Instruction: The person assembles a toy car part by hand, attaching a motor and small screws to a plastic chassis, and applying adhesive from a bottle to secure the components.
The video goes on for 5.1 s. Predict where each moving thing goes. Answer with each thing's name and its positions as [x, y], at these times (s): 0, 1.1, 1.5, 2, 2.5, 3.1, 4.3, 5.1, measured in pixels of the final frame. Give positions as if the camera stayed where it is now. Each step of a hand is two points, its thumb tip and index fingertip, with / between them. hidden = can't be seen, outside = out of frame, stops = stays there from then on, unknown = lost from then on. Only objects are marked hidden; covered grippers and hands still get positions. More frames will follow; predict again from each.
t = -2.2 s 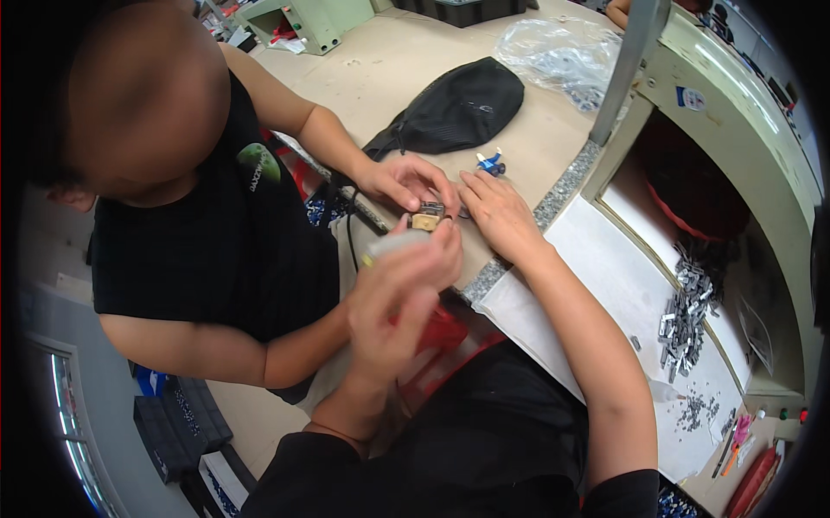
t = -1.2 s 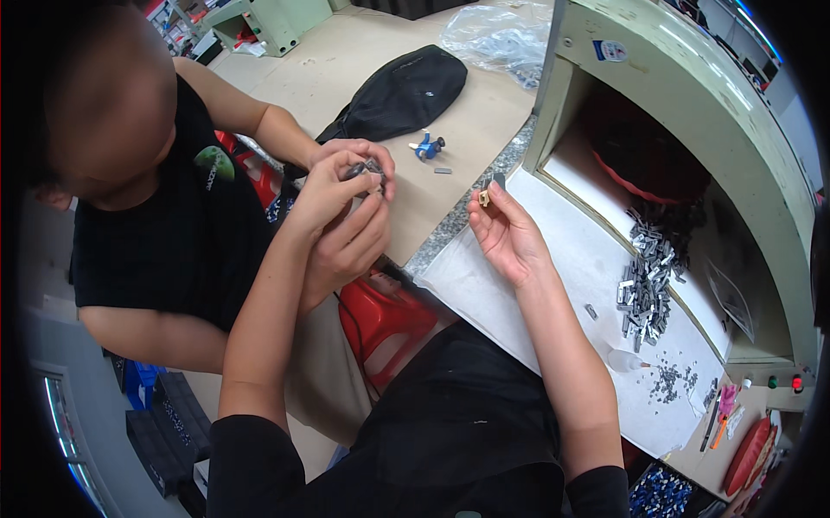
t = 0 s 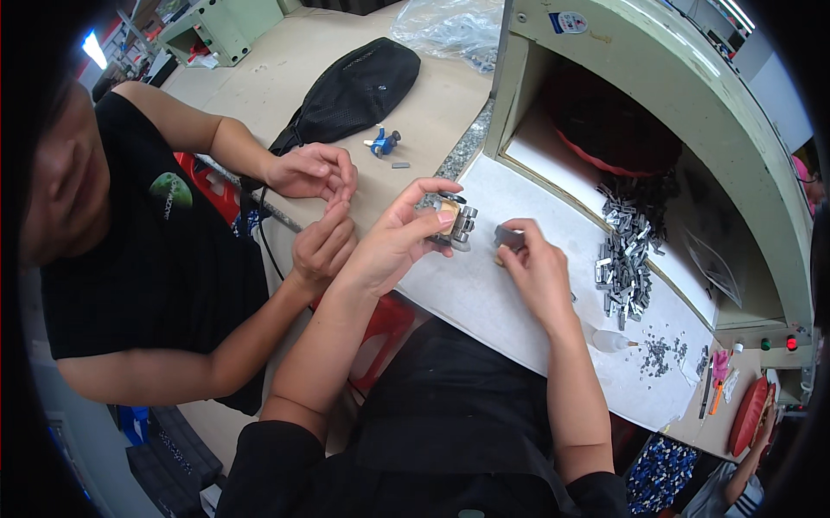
toy car chassis with black wheels: [453, 221] [462, 242] [464, 249] [439, 235] [434, 231] [463, 245] [477, 267] [486, 275]
gray and tan toy car panel: [508, 240] [498, 241] [498, 241] [498, 241] [498, 241] [524, 250] [509, 259] [514, 269]
translucent glue bottle: [608, 341] [560, 306] [569, 300] [581, 314] hidden hidden hidden hidden
left hand: [448, 212]/[457, 186] [454, 241]/[464, 204] [456, 248]/[464, 216] [429, 229]/[439, 202] [423, 224]/[435, 200] [453, 231]/[472, 218] [482, 240]/[497, 244] [495, 251]/[504, 254]
right hand: [506, 256]/[512, 234] [548, 316]/[561, 277] [545, 307]/[576, 289] [574, 324]/[600, 304] [523, 307]/[543, 270] [525, 253]/[529, 238] [518, 260]/[512, 249] [524, 275]/[518, 263]

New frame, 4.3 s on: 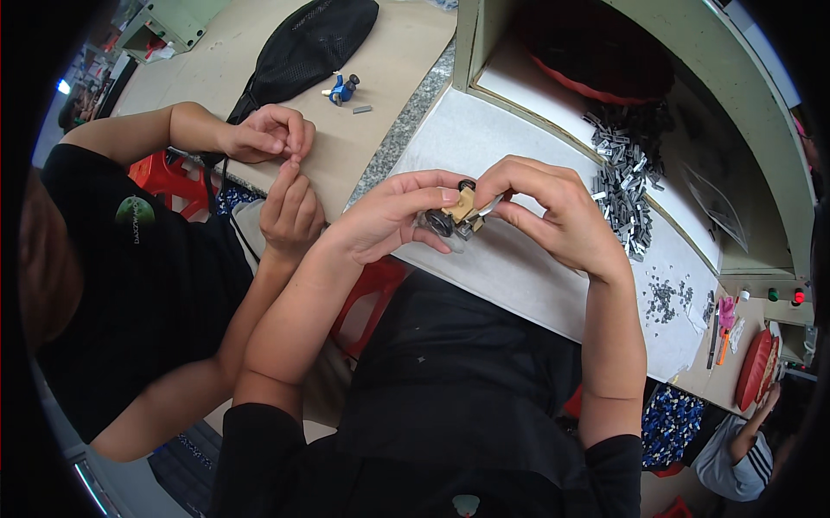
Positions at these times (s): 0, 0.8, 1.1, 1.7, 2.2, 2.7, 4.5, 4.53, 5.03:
toy car chassis with black wheels: [453, 218] [464, 221] [479, 234] [526, 232] [473, 178] [415, 144] hidden hidden hidden
gray and tan toy car panel: [481, 212] [490, 221] [489, 219] [495, 206] [453, 160] [411, 123] hidden hidden hidden
left hand: [452, 189]/[473, 190] [468, 201]/[482, 199] [469, 204]/[482, 202] [466, 188]/[489, 186] [434, 154]/[463, 147] [396, 114]/[441, 122] [415, 84]/[451, 77] [403, 94]/[439, 85] [346, 174]/[395, 154]
right hand: [494, 210]/[484, 200] [503, 225]/[494, 213] [496, 223]/[492, 211] [510, 216]/[501, 191] [490, 174]/[468, 103] [481, 215]/[482, 195] [433, 128]/[463, 70] [425, 127]/[458, 67] [369, 83]/[406, 13]

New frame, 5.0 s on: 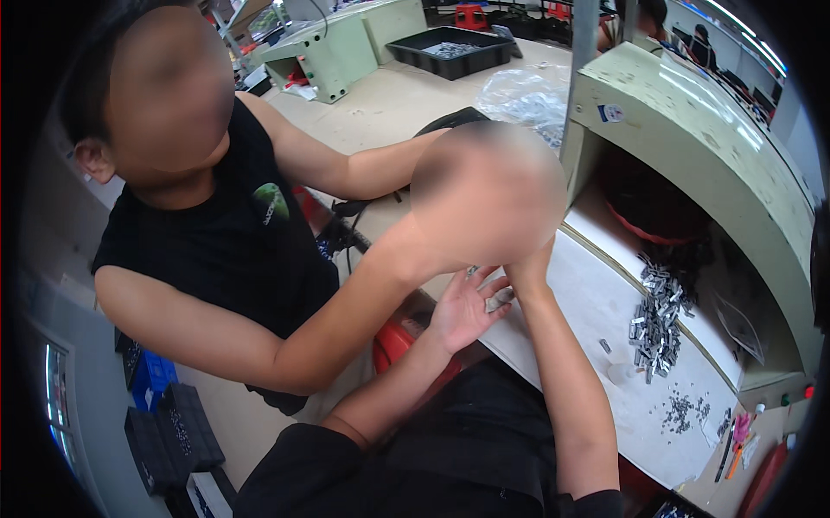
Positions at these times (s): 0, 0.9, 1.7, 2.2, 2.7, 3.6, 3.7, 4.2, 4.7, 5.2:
left hand: [461, 264]/[499, 262] [556, 336]/[568, 331] [566, 357]/[571, 352] stops
right hand: [503, 204]/[539, 163] outside [631, 498]/[625, 489] [618, 501]/[608, 489] [600, 505]/[592, 495] [590, 504]/[578, 494] [587, 505]/[576, 495] [548, 404]/[551, 390] [543, 419]/[523, 394] [495, 241]/[485, 231]

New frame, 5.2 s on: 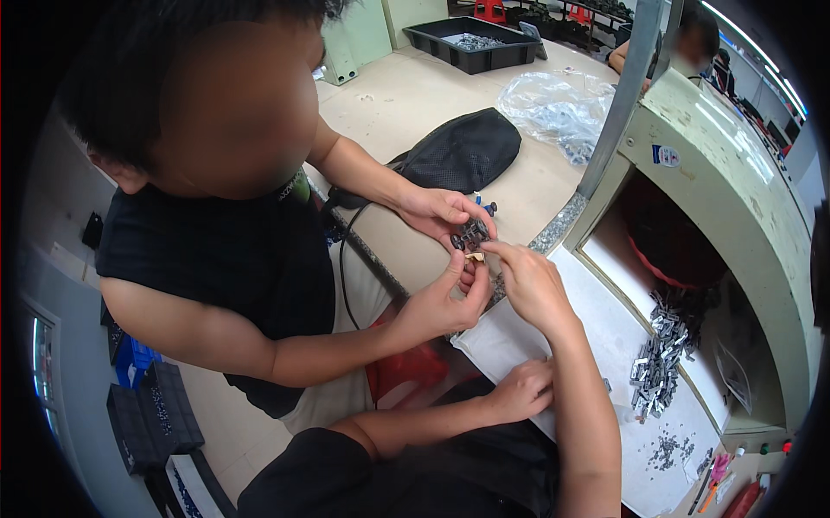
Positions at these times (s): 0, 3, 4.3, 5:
left hand: [554, 391]/[562, 377] [557, 394]/[560, 390] [382, 203]/[371, 165] outside
right hand: [505, 262]/[494, 249] [572, 358]/[565, 351] [565, 358]/[564, 346] [563, 359]/[562, 348]

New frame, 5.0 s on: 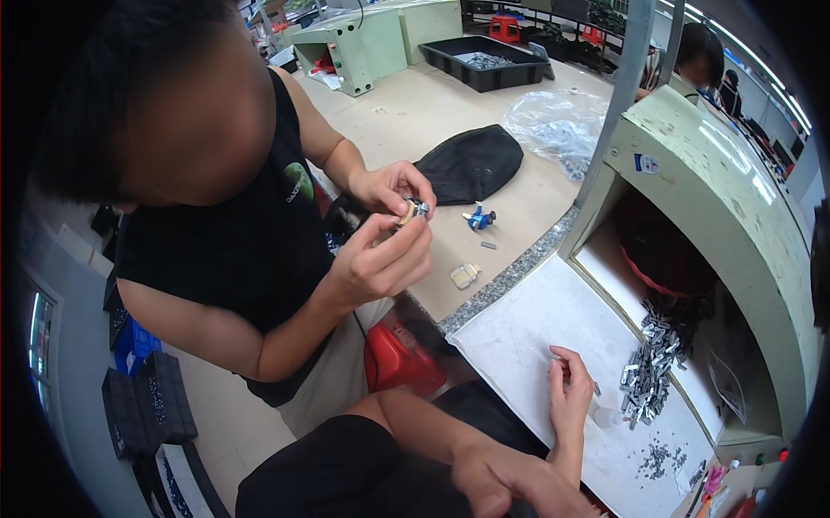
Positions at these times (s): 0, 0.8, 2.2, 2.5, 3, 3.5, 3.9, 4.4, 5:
toy car chassis with black wheels: [412, 211] [412, 211] [523, 290] [568, 329] [560, 340] [567, 345] [567, 353] [563, 355] [538, 324]
gray and tan toy car panel: hidden [502, 272] [523, 287] [565, 334] [590, 336] [582, 347] [579, 347] [575, 346] [570, 345]
left hand: outside outside [503, 297]/[501, 280] [544, 340]/[548, 311] [541, 341]/[549, 313] [549, 363]/[557, 314] [544, 375]/[557, 328] [545, 379]/[557, 331] [526, 347]/[526, 304]
right hand: [556, 363]/[555, 353] [548, 366]/[547, 356] [519, 301]/[533, 296] [552, 344]/[565, 335] [576, 352]/[590, 330] [544, 369]/[565, 348] [558, 373]/[574, 347] [558, 372]/[574, 347] [561, 362]/[567, 338]

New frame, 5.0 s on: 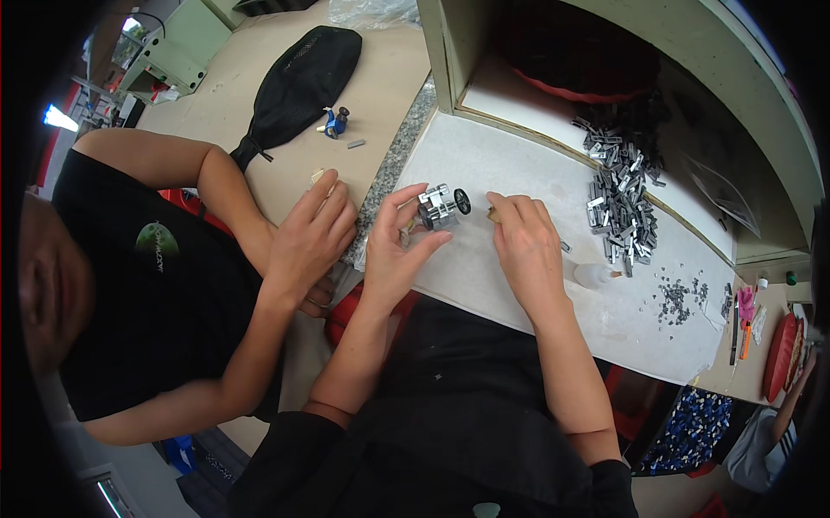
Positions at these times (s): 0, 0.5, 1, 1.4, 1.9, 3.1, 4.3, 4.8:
toy car chassis with black wheels: [441, 206] [512, 245] stops
gray and tan toy car panel: [494, 214] [498, 238] [473, 241] [473, 243] [466, 232] [492, 243] [477, 246] [485, 243]
translucent glue bottle: [593, 275] [593, 275] [593, 275] [593, 275] [598, 273] [526, 269] [600, 272] [564, 295]
left hand: [449, 236]/[423, 187] [482, 263]/[472, 198] [482, 266]/[470, 211] [477, 263]/[471, 217] [479, 248]/[464, 204] [483, 259]/[484, 219] [465, 253]/[468, 245] [469, 248]/[477, 243]
right hand: [504, 230]/[497, 200] [499, 246]/[505, 219] [543, 293]/[560, 280] [560, 317]/[583, 298] [580, 282]/[615, 252] [511, 286]/[527, 239] [592, 283]/[608, 260] [530, 305]/[578, 281]

